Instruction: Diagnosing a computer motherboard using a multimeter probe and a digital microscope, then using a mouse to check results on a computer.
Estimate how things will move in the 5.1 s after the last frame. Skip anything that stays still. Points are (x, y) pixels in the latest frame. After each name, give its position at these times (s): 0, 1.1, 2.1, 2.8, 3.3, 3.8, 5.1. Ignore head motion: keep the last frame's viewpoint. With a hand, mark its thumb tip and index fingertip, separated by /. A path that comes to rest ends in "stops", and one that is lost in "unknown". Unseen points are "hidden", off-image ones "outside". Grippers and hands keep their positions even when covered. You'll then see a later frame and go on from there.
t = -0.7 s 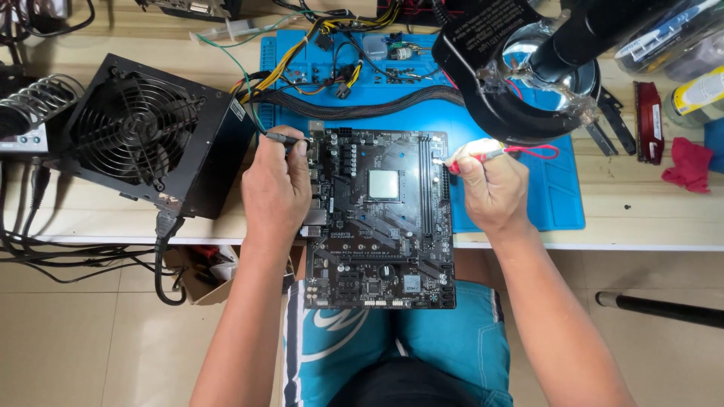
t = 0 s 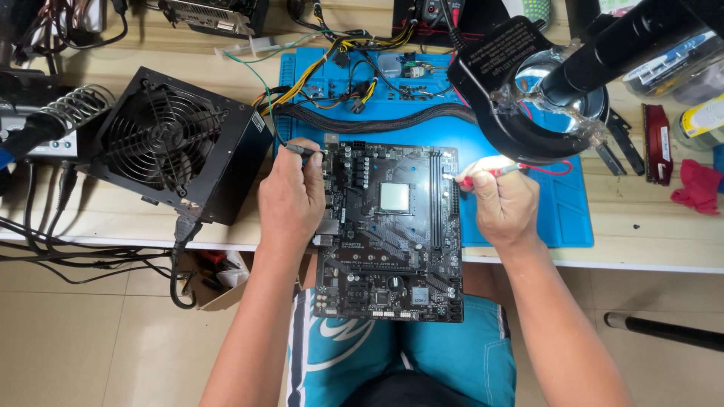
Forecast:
red multimeter probe: (489, 174) (487, 173) (489, 172) (488, 171) (486, 172) (485, 172) (506, 177)
right hand: (479, 166)/(468, 181) (480, 166)/(470, 177) (483, 165)/(470, 172) (483, 163)/(469, 175) (479, 162)/(465, 178) (479, 162)/(467, 178) (523, 153)/(494, 172)

